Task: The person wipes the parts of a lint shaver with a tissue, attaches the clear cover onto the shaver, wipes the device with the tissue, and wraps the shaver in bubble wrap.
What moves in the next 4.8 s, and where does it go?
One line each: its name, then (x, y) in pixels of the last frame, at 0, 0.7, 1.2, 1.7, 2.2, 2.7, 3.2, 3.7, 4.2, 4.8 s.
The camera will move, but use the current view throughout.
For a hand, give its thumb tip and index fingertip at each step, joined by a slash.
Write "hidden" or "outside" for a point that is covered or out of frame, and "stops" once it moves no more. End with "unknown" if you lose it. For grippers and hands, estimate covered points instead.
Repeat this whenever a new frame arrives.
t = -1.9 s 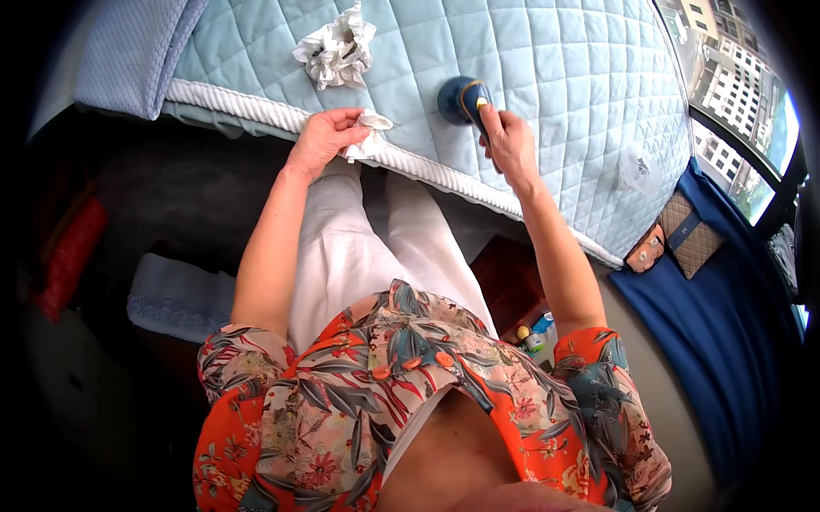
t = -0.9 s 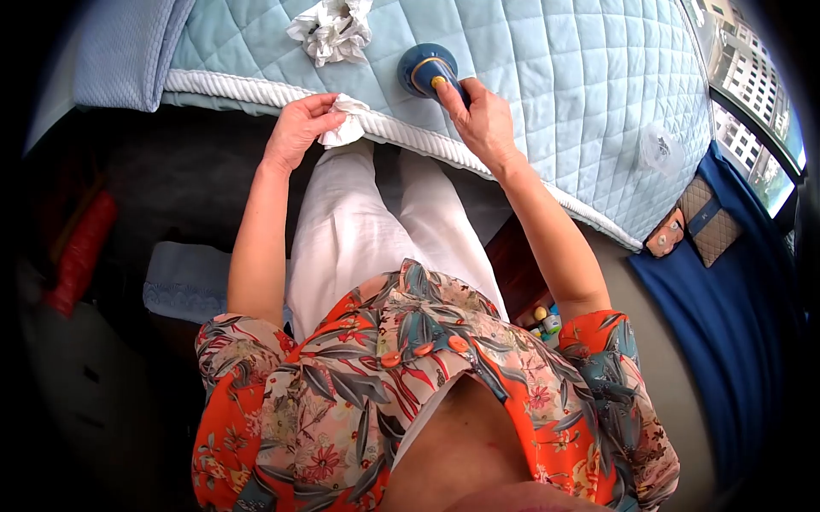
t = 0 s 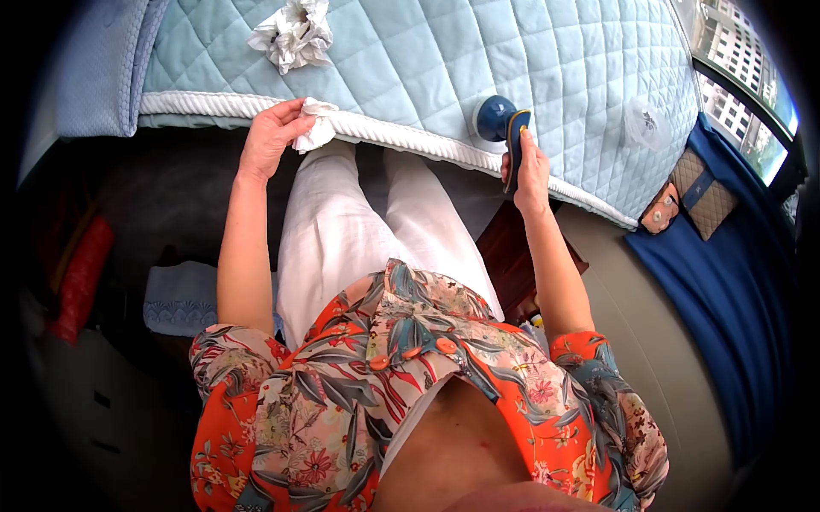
blue lint shaver: (506, 127) (480, 117) (463, 168) (513, 128) (495, 146) (508, 141) (489, 137) (461, 131) (451, 132) (452, 145)
small white tissue: (315, 125) (319, 125) (320, 125) (322, 124) (320, 124) (322, 125) (401, 88) (420, 75) stops
clear plastic ring cover: hidden hidden hidden hidden (466, 134) (489, 123) (470, 120) (434, 117) (422, 121) (423, 136)
left hand: (311, 119)/(315, 102) (312, 118)/(317, 101) (314, 119)/(318, 101) (314, 117)/(319, 100) (315, 116)/(319, 101) (313, 118)/(318, 101) (392, 116)/(394, 68) (441, 159)/(448, 81) (436, 161)/(439, 87) (433, 181)/(442, 103)
right hand: (525, 129)/(509, 149) (493, 127)/(485, 147) (479, 174)/(467, 192) (529, 130)/(513, 148) (518, 147)/(491, 165) (525, 145)/(507, 157) (508, 141)/(489, 156) (480, 126)/(457, 153) (472, 128)/(447, 157) (478, 140)/(449, 169)

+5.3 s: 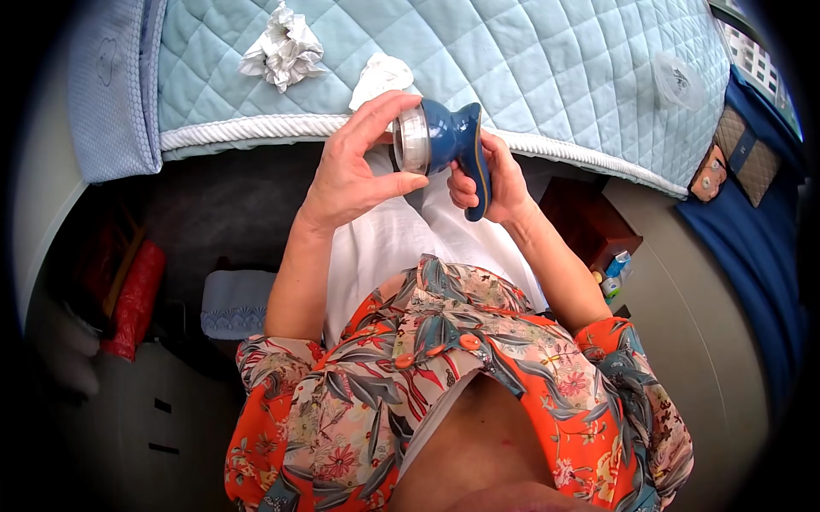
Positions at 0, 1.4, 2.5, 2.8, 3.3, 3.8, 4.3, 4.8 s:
blue lint shaver: (455, 140) (465, 122) (480, 110) (481, 113) (480, 110) (477, 111) (485, 111) (496, 115)
clear plastic ring cover: (413, 140) (361, 121) (385, 103) (382, 100) (368, 94) (327, 106) stops
left hand: (425, 179)/(420, 101) (388, 157)/(372, 82) (399, 117)/(380, 63) (398, 117)/(378, 62) (393, 122)/(356, 58) (283, 97)/(339, 74) (285, 97)/(308, 94) (377, 105)/(363, 79)
right hand: (481, 129)/(455, 165) (499, 113)/(465, 151) (512, 103)/(476, 134) (516, 103)/(486, 142) (514, 101)/(482, 140) (514, 99)/(482, 136) (518, 103)/(488, 139) (527, 110)/(499, 143)

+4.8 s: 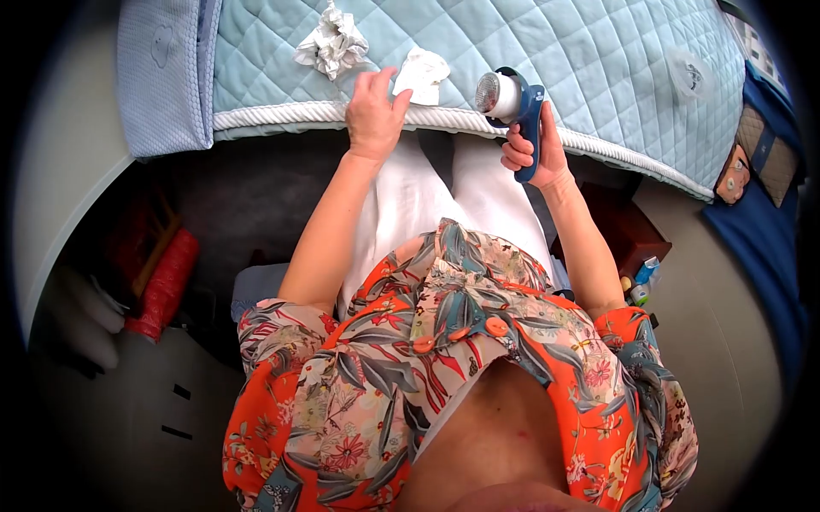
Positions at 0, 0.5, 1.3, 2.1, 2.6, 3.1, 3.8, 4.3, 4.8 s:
blue lint shaver: (516, 105) (526, 119) (530, 119) (526, 114) (527, 110) (521, 122) (516, 122) (514, 108) (521, 104)
small white tissue: (422, 76) (434, 79) (450, 76) (507, 97) (513, 92) (482, 70) (459, 129) (468, 142) (464, 145)
clear plastic ring cover: (355, 84) (340, 96) stops
left hand: (408, 94)/(396, 70) (423, 69)/(426, 65) (440, 85)/(441, 85) (478, 122)/(510, 109) (479, 106)/(511, 92) (449, 76)/(482, 66) (466, 111)/(478, 111) (463, 127)/(481, 127) (457, 134)/(478, 125)
right hand: (546, 102)/(518, 129) (555, 119)/(528, 143) (557, 120)/(530, 142) (555, 110)/(522, 135) (557, 106)/(522, 134) (558, 120)/(514, 144) (563, 115)/(507, 131) (555, 109)/(511, 128) (559, 106)/(513, 131)

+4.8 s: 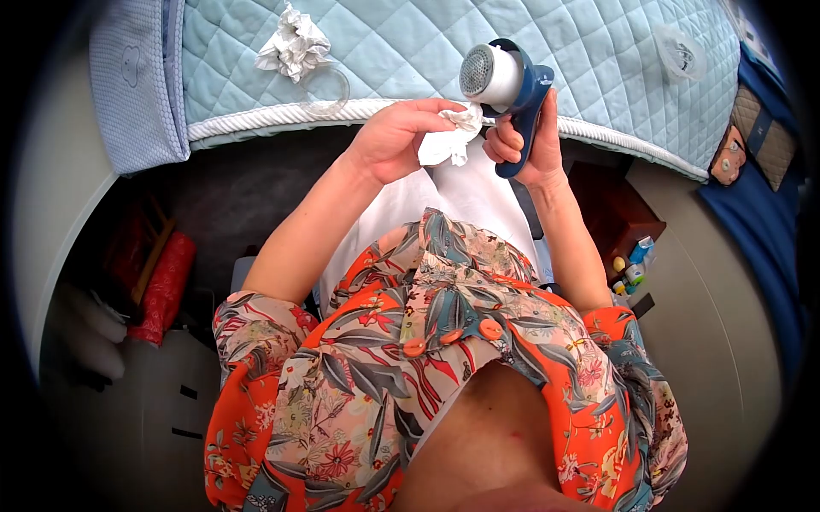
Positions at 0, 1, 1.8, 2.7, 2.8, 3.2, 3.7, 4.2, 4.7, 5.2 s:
blue lint shaver: (515, 88) (503, 92) (487, 87) (488, 62) (493, 59) (509, 62) (417, 58) stops
small white tissue: (451, 138) (454, 132) (394, 66) (405, 59) (405, 59) (405, 59) (405, 59) (416, 58) (372, 75) (373, 78)
clear plastic ring cover: (323, 88) (323, 88) (323, 88) (363, 88) (368, 85) (371, 74) (365, 80) (365, 90) (387, 91) (403, 99)
left hand: (446, 123)/(469, 112) (455, 125)/(459, 119) (388, 73)/(398, 50) (346, 96)/(337, 82) (350, 93)/(340, 78) (348, 89)/(338, 70) (344, 97)/(341, 81) (345, 108)/(342, 92) (366, 107)/(360, 90) (384, 112)/(375, 96)
right hand: (557, 89)/(508, 117) (539, 98)/(503, 116) (530, 90)/(493, 112) (524, 54)/(496, 79) (523, 50)/(499, 76) (530, 54)/(529, 72) (477, 60)/(478, 64) (429, 53)/(439, 38) (412, 68)/(420, 52) (420, 69)/(437, 69)

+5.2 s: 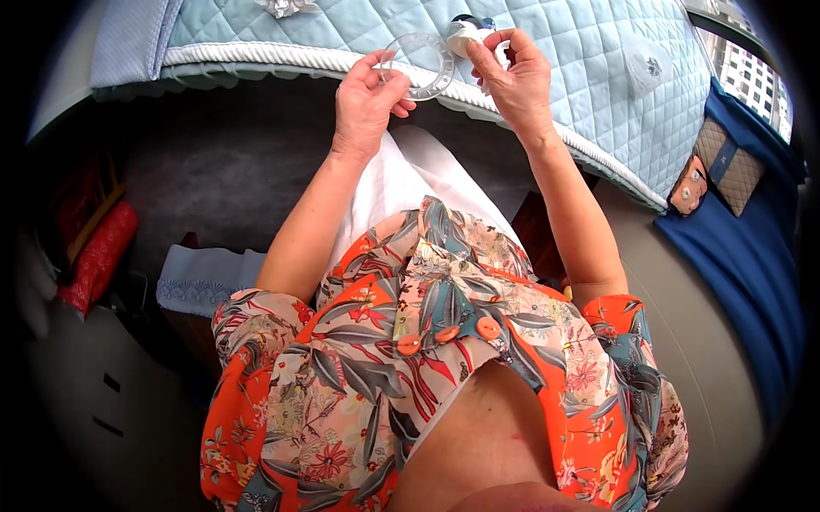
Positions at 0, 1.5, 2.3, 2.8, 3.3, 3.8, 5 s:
small white tissue: (477, 46) (463, 61) (451, 53) (430, 67) (432, 68) (426, 69) (434, 59)
clear plastic ring cover: (419, 67) (420, 65) (415, 58) (399, 55) (408, 62) (407, 59) (402, 57)
left hand: (406, 77)/(394, 56) (418, 86)/(395, 55) (417, 80)/(393, 52) (402, 78)/(377, 50) (404, 85)/(387, 57) (397, 79)/(389, 52) (397, 75)/(379, 50)
right hand: (467, 44)/(481, 49) (447, 56)/(452, 49) (435, 48)/(443, 45) (420, 68)/(420, 64) (425, 68)/(436, 59) (421, 67)/(433, 55) (432, 55)/(431, 42)

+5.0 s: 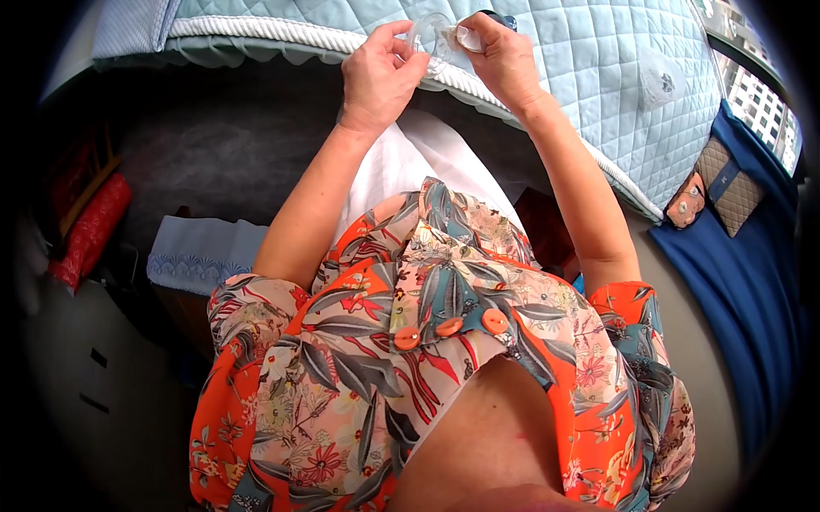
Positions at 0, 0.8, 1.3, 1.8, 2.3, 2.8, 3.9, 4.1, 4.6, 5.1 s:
small white tissue: (465, 38) (444, 64) (449, 70) (462, 68) (465, 68) (484, 81) outside outside outside outside
clear plastic ring cover: (433, 40) (427, 38) (449, 51) (438, 49) (425, 47) (408, 48) (349, 49) (343, 52) (305, 25) outside
left hand: (426, 57)/(411, 32) (422, 53)/(408, 26) (422, 66)/(424, 46) (431, 78)/(430, 46) (422, 74)/(415, 43) (399, 70)/(398, 46) (342, 78)/(339, 50) (337, 80)/(335, 52) (298, 54)/(297, 27) (257, 18)/outside
right hand: (463, 43)/(463, 31) (432, 69)/(431, 69) (443, 68)/(435, 72) (458, 62)/(447, 66) (472, 60)/(463, 65) (482, 74)/(469, 74) outside outside outside outside

